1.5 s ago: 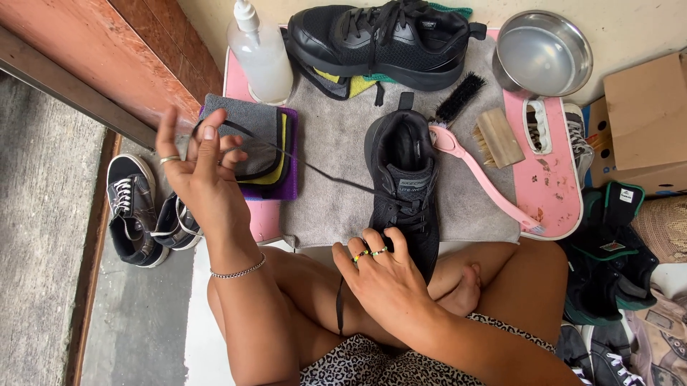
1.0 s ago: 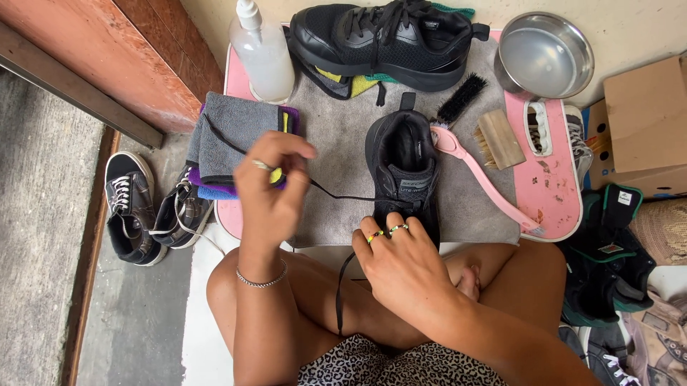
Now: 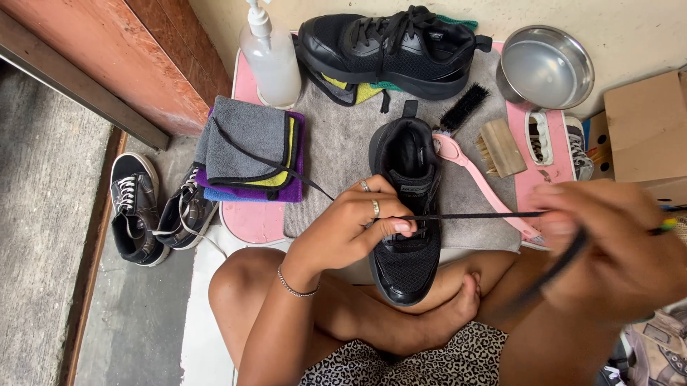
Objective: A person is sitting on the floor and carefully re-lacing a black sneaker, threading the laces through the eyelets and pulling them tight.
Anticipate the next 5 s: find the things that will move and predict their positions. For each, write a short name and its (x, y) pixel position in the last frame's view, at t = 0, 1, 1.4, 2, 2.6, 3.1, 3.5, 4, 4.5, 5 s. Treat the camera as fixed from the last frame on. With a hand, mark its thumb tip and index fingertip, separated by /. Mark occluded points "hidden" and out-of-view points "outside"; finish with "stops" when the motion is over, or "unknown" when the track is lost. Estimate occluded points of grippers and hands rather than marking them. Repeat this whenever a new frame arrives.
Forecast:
black shoelace: (429, 217) (420, 244) (406, 207) (401, 216) (395, 208) (394, 209) (396, 209) (399, 210) (403, 208) (406, 208)
left hand: (405, 224)/(411, 227) (420, 268)/(425, 252) (399, 218)/(404, 227) (393, 216)/(396, 216) (391, 200)/(393, 200) (387, 193)/(389, 198) (390, 197)/(391, 201) (393, 201)/(394, 201) (395, 197)/(402, 198) (393, 199)/(402, 205)
right hand: (539, 211)/(551, 191) (423, 248)/(413, 223) (434, 194)/(428, 152) (415, 183)/(417, 182) (415, 173)/(418, 181) (414, 172)/(417, 182) (413, 175)/(416, 181) (410, 176)/(415, 181) (425, 178)/(430, 167) (413, 205)/(416, 195)

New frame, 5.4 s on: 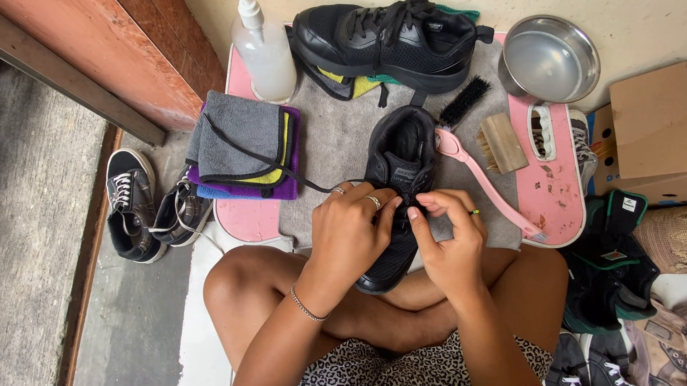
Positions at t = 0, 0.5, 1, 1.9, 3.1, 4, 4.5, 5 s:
left hand: (393, 202)/(393, 201) (386, 198)/(390, 201) (391, 197)/(403, 149) (368, 190)/(387, 165) (337, 195)/(333, 189) (341, 212)/(318, 225) (377, 204)/(369, 206) (370, 181)/(365, 173)
right hand: (410, 206)/(417, 198) (414, 165)/(411, 158) (404, 172)/(401, 175) (686, 199)/(683, 189) (670, 161)/(658, 160) (427, 237)/(420, 238) (451, 194)/(434, 186) (448, 190)/(435, 182)

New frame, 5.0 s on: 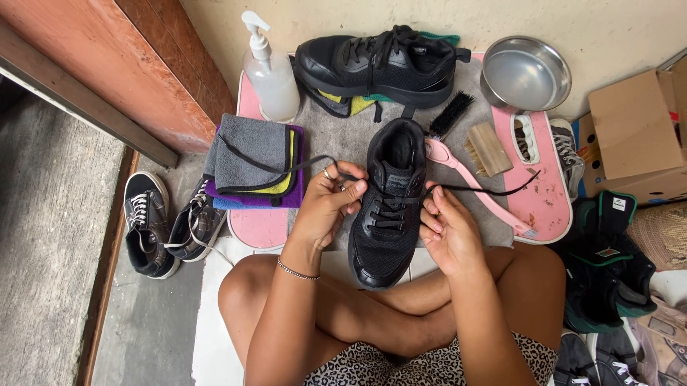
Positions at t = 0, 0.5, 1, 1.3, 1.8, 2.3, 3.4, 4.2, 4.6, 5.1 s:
black shoelace: (393, 199) (391, 197) (388, 197) (388, 198) (387, 199) (388, 198) (402, 209) (404, 210) (402, 208) (397, 208)
left hand: (366, 182)/(362, 175) (288, 163)/(277, 164) (232, 169)/(230, 161) (171, 165)/(186, 157) (135, 176)/(147, 166) (123, 186)/(129, 173) (400, 211)/(407, 213) (396, 215)/(404, 217) (397, 216)/(403, 220) (389, 217)/(395, 216)
right hand: (440, 190)/(427, 184) (503, 181)/(488, 176) (570, 186)/(555, 183) (616, 187)/(601, 184) (655, 190)/(645, 194) (659, 190)/(659, 187) (425, 195)/(422, 201) (412, 194)/(419, 186) (418, 188)/(412, 169) (410, 191)/(411, 188)

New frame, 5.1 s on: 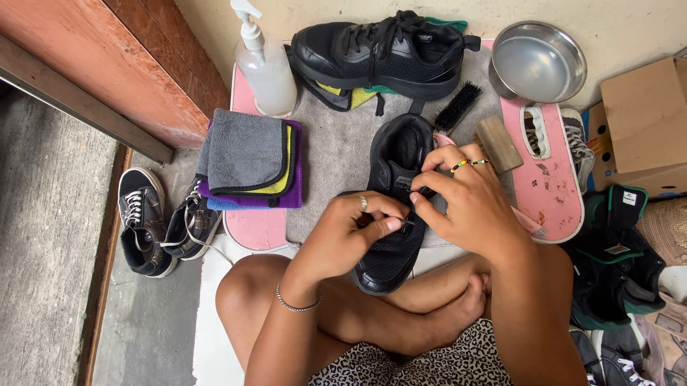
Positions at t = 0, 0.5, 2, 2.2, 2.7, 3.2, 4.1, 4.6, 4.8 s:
black shoelace: (404, 214) (393, 202) (390, 203) (388, 201) (392, 202) (401, 200) (397, 196) (386, 201) (383, 204)
left hand: (395, 225)/(402, 224) (364, 197)/(367, 203) (377, 195)/(382, 137) (365, 186)/(385, 157) (381, 188)/(385, 166) (386, 185)/(395, 165) (389, 184)/(394, 175) stops
right hand: (417, 195)/(418, 192) (426, 178)/(422, 179) (402, 183)/(398, 183) (398, 180)/(393, 183) (395, 184)/(416, 192) (413, 163)/(444, 170) (407, 175)/(405, 179) (390, 177)/(398, 180) (392, 181)/(400, 181)

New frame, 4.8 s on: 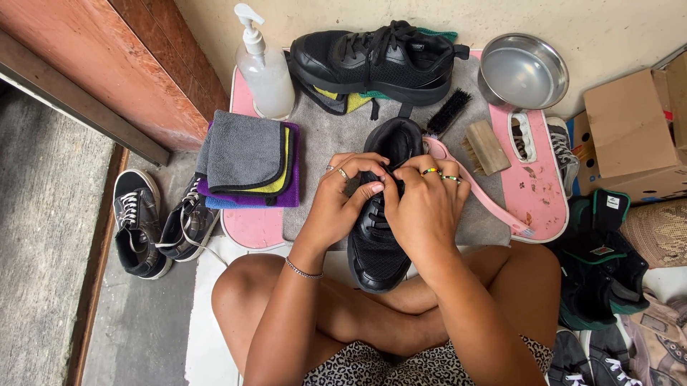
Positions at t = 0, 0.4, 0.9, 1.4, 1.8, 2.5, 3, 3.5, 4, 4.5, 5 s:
black shoelace: (379, 199) (386, 196) (386, 194) (391, 190) (417, 170) (408, 128) (381, 160) (393, 174) (391, 177) (389, 181) (380, 182)
left hand: (384, 182)/(386, 174) (381, 180)/(381, 170) (380, 181)/(380, 174) (402, 231)/(391, 169) (397, 236)/(393, 169) (395, 201)/(400, 157) (379, 156)/(371, 173) (386, 179)/(388, 154) (381, 159)/(384, 164) (360, 150)/(367, 154) (397, 239)/(363, 132)
right hand: (387, 178)/(395, 179) (397, 171)/(402, 171) (384, 172)/(389, 166) (387, 173)/(392, 175) (454, 85)/(458, 89) outside (412, 133)/(432, 48) (402, 174)/(408, 172) (406, 164)/(411, 168) (405, 163)/(410, 168) (390, 167)/(400, 165)

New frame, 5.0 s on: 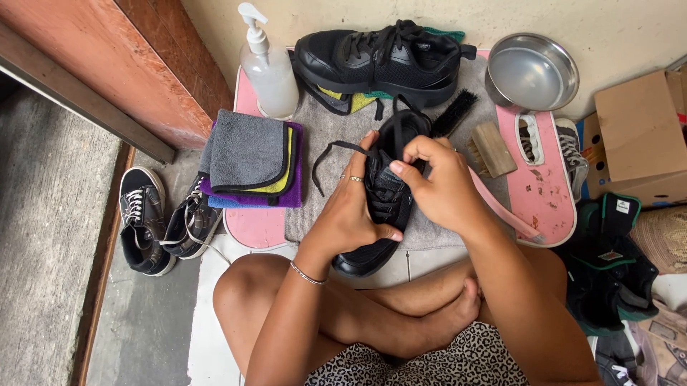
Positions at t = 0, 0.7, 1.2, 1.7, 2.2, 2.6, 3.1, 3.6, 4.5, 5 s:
black sneaker: (389, 193) (392, 194) (401, 204) stops
black shoelace: (386, 184) (397, 186) (402, 192) (403, 193) (393, 193) (394, 193) (404, 196) (404, 185) (399, 179) (414, 196)
left hand: (402, 243)/(371, 134) (367, 189)/(357, 146) (368, 178)/(375, 166) (385, 173)/(392, 169) (388, 175)/(397, 175) (400, 233)/(397, 159) (396, 207)/(395, 167) (397, 201)/(394, 168) (411, 181)/(413, 170) (388, 177)/(392, 171)
right hand: (397, 169)/(407, 168) (413, 152)/(410, 153) (406, 167)/(408, 166) (410, 165)/(418, 150) (392, 185)/(395, 182) (401, 182)/(402, 187) (422, 154)/(427, 146) (408, 162)/(404, 172) (407, 184)/(404, 170) (441, 171)/(440, 169)

